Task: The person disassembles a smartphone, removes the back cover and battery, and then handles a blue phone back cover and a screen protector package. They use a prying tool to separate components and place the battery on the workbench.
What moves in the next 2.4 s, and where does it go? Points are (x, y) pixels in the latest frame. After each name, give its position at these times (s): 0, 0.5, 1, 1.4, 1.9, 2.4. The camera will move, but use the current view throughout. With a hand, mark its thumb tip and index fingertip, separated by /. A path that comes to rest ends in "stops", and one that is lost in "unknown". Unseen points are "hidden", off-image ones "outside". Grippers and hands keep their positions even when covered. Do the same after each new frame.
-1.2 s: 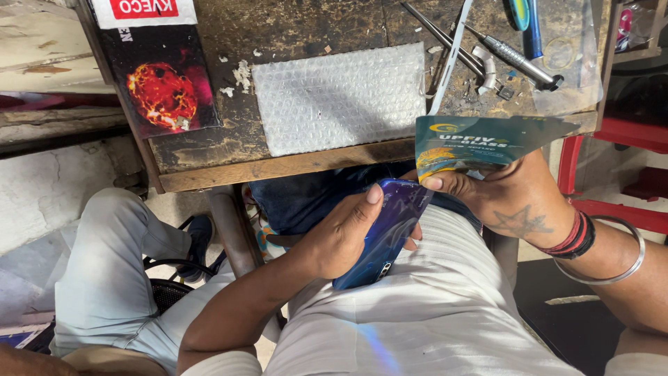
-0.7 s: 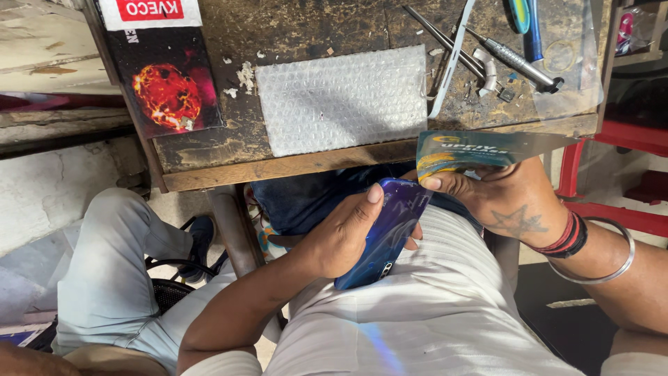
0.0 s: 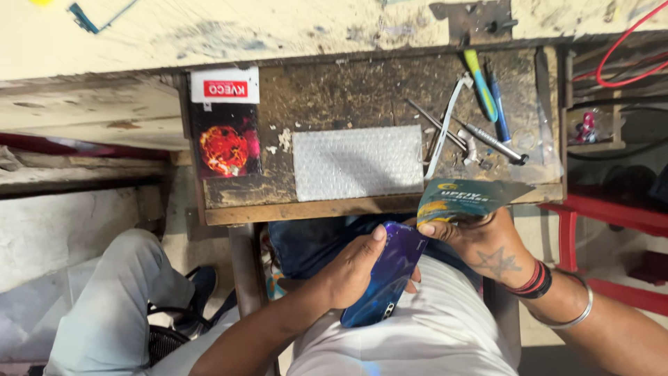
teal screen protector package: (463, 198) (458, 195) (453, 192) (453, 190) (451, 203) (449, 208)
left hand: (377, 227)/(415, 259) (375, 223)/(412, 247) stops
right hand: (422, 230)/(426, 211) (419, 224)/(424, 204) (416, 219)/(419, 200) (416, 222)/(420, 200) (415, 220)/(419, 208) (411, 223)/(416, 211)

